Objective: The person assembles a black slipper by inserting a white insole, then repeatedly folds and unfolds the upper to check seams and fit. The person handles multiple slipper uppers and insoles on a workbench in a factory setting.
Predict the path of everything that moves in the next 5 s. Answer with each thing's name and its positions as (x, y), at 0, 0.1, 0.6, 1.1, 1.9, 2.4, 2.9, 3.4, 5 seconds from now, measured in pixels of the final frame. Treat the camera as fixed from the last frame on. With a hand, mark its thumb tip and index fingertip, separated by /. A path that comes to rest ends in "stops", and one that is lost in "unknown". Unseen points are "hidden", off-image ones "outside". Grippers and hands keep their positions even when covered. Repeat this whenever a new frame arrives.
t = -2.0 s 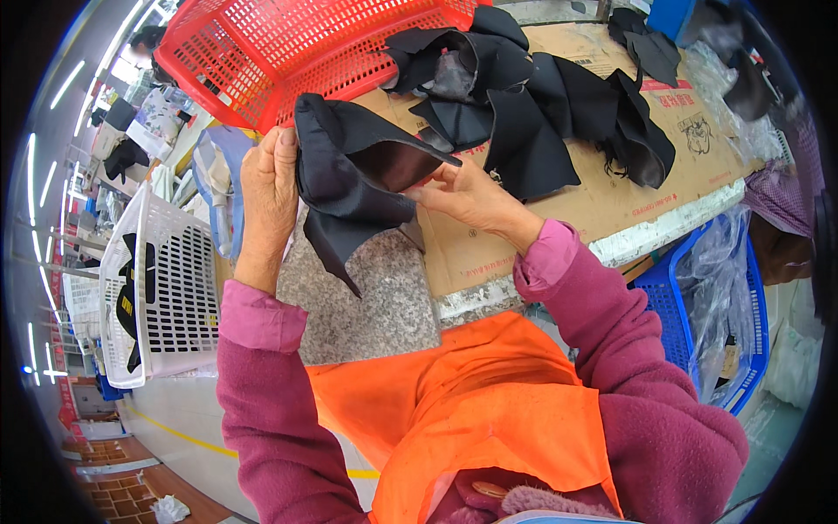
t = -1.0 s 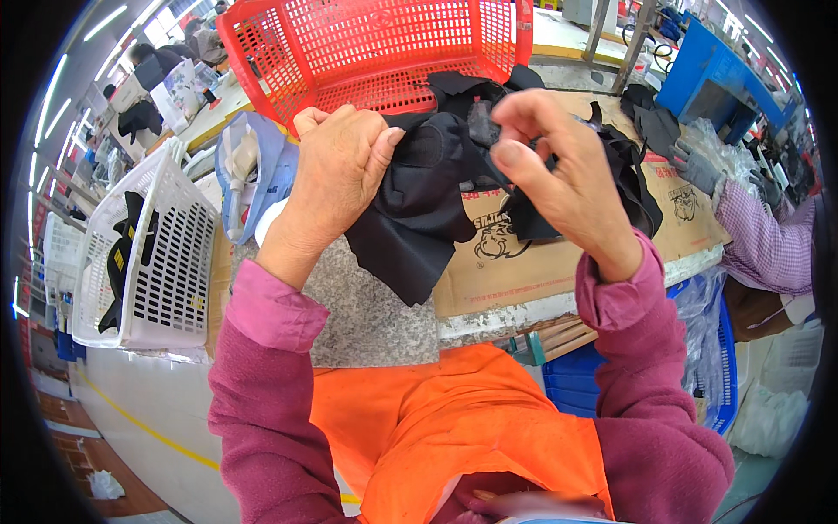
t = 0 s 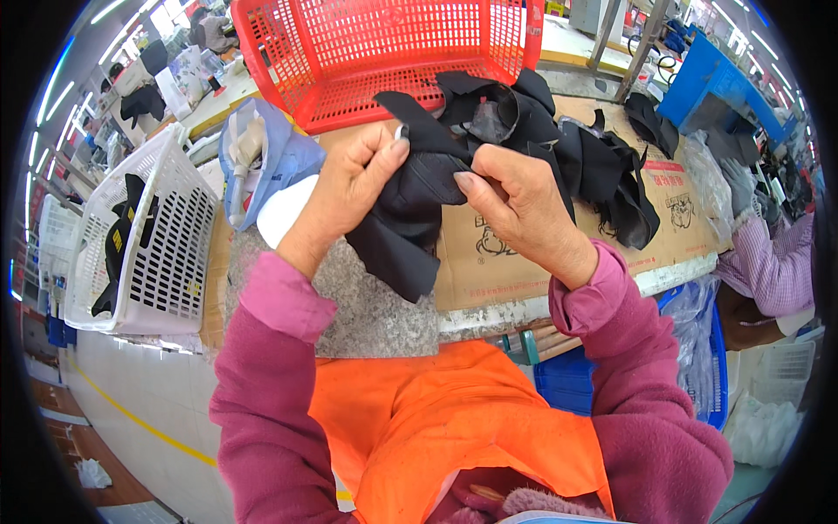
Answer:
left hand: (407, 141)/(386, 164) (409, 145)/(383, 163) (433, 96)/(409, 126) (397, 124)/(409, 147) (370, 157)/(376, 165) (357, 134)/(346, 149) (406, 118)/(388, 150) (414, 129)/(399, 157) (394, 138)/(386, 165)
right hand: (463, 170)/(488, 180) (460, 175)/(486, 183) (456, 175)/(485, 179) (456, 194)/(476, 194) (466, 186)/(481, 180) (461, 194)/(477, 186) (459, 195)/(482, 188) (458, 207)/(477, 201) (492, 209)/(480, 189)

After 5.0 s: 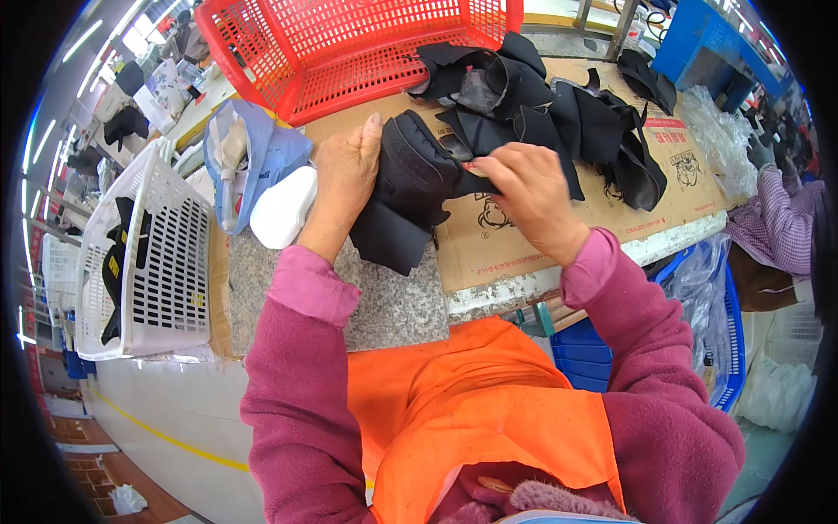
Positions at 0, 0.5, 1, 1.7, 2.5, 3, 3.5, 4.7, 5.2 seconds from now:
black slipper upper: (411, 183) (423, 190) (419, 176) (416, 174) (421, 177) (417, 176) (422, 173) (426, 175) (431, 179)
left hand: (377, 118)/(373, 147) (394, 122)/(396, 146) (402, 110)/(391, 125) (385, 101)/(378, 127) (390, 112)/(386, 123) (391, 99)/(381, 132) (397, 105)/(382, 136) (398, 115)/(390, 136) (408, 116)/(402, 132)
right hand: (490, 181)/(474, 160) (475, 210)/(508, 185) (451, 169)/(479, 165) (458, 182)/(480, 180) (453, 183)/(476, 184) (464, 189)/(490, 183) (464, 202)/(488, 200) (466, 197)/(494, 203) (445, 173)/(479, 180)

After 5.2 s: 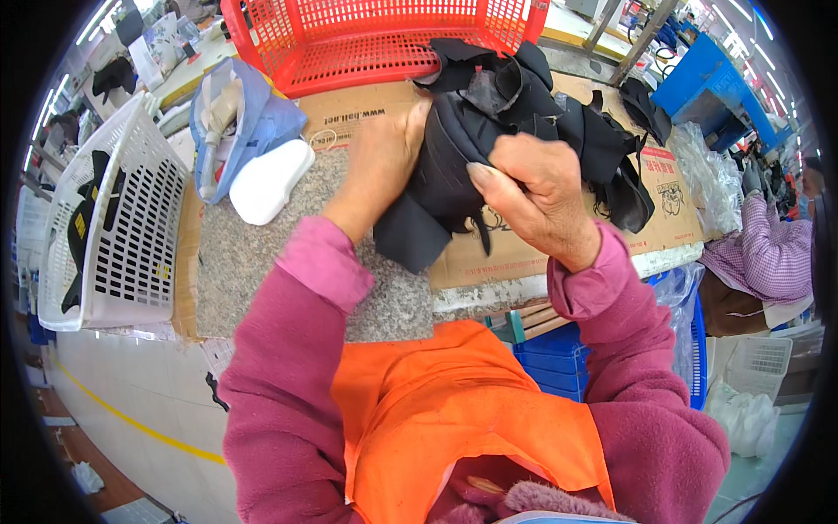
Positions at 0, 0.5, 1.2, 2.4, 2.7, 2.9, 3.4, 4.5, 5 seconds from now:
black slipper upper: (443, 170) (441, 179) (421, 180) (414, 185) (422, 174) (426, 170) (430, 167) (432, 171) (435, 164)
left hand: (425, 102)/(413, 118) (417, 132)/(417, 152) (392, 133)/(396, 145) (398, 129)/(401, 140) (396, 126)/(397, 143) (399, 128)/(399, 144) (403, 149)/(408, 138) (385, 121)/(386, 133) (394, 24)/(415, 90)
right hand: (468, 166)/(501, 179) (487, 217)/(511, 204) (477, 250)/(488, 196) (494, 263)/(511, 249) (449, 226)/(474, 220) (446, 219)/(465, 216) (455, 213)/(471, 215) (459, 209)/(475, 214) (459, 195)/(478, 203)

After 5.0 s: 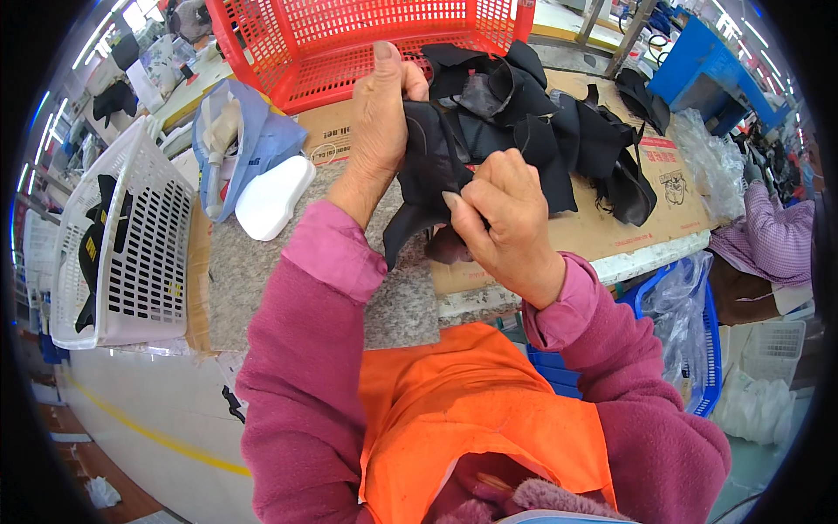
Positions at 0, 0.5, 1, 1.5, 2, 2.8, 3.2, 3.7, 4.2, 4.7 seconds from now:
black slipper upper: (428, 173) (426, 118) (437, 153) (446, 168) (451, 138) (439, 175) (440, 181) (443, 175) (437, 175) (443, 180)
left hand: (377, 38)/(405, 101) outside/(378, 34) (362, 9)/(393, 80) (330, 63)/(373, 110) (334, 26)/(375, 77) (379, 72)/(394, 120) (383, 66)/(400, 120) (399, 57)/(412, 112) (394, 49)/(439, 100) (405, 50)/(417, 117)
right hand: (454, 202)/(472, 208) (459, 165)/(486, 175) (454, 200)/(478, 205) (458, 235)/(474, 226) (452, 204)/(475, 200) (453, 195)/(464, 201) (450, 205)/(470, 211) (450, 219)/(467, 227) (439, 218)/(453, 224) (444, 210)/(460, 220)

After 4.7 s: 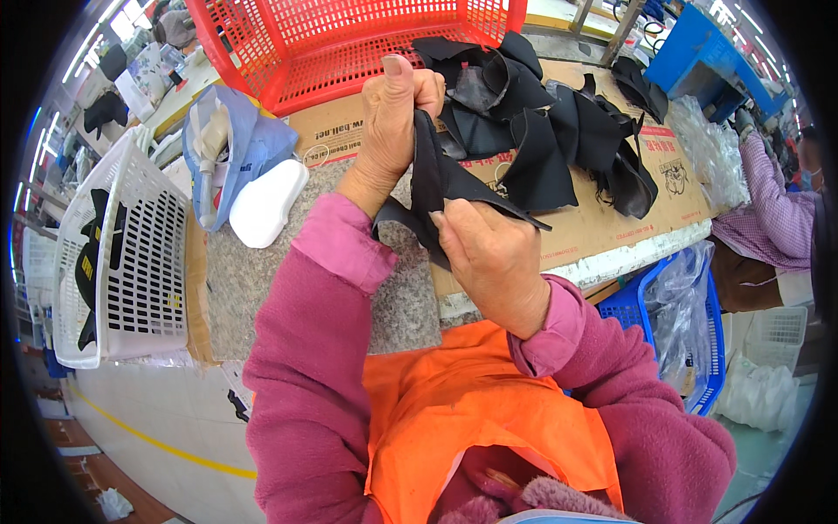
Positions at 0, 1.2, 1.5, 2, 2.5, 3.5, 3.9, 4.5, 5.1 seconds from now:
black slipper upper: (439, 183) (442, 201) (439, 209) (439, 208) (439, 199) (422, 174) (431, 172) (436, 173) (438, 174)
left hand: (393, 48)/(409, 117) (400, 55)/(411, 115) (398, 55)/(411, 116) (392, 58)/(411, 116) (404, 63)/(416, 116) (380, 83)/(420, 112) (408, 91)/(411, 114) (416, 87)/(410, 115) (422, 90)/(411, 117)
right hand: (441, 214)/(457, 223) (453, 157)/(485, 146) (422, 153)/(451, 147) (422, 163)/(454, 159) (432, 162)/(466, 163) (448, 179)/(482, 189) (459, 195)/(491, 208) (465, 196)/(501, 216) (469, 200)/(506, 222)

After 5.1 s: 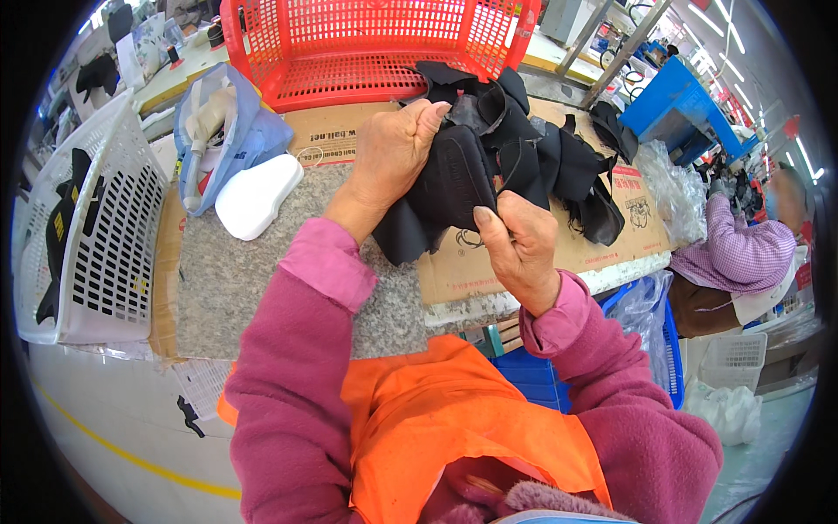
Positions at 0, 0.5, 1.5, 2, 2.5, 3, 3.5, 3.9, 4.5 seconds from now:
black slipper upper: (448, 183) (444, 186) (439, 183) (445, 201) (449, 207) (443, 212) (438, 210) (443, 201) (477, 80)
left hand: (445, 106)/(425, 129) (437, 105)/(433, 130) (408, 70)/(412, 74) (435, 70)/(432, 127) (429, 80)/(430, 131) (431, 78)/(434, 131) (428, 74)/(426, 129) (400, 84)/(437, 117) (447, 22)/outside
right hand: (475, 210)/(505, 232) (479, 193)/(509, 220) (451, 186)/(480, 191) (456, 181)/(483, 186) (452, 176)/(489, 186) (433, 190)/(458, 178) (440, 188)/(472, 193) (442, 175)/(463, 162) (552, 55)/(553, 29)

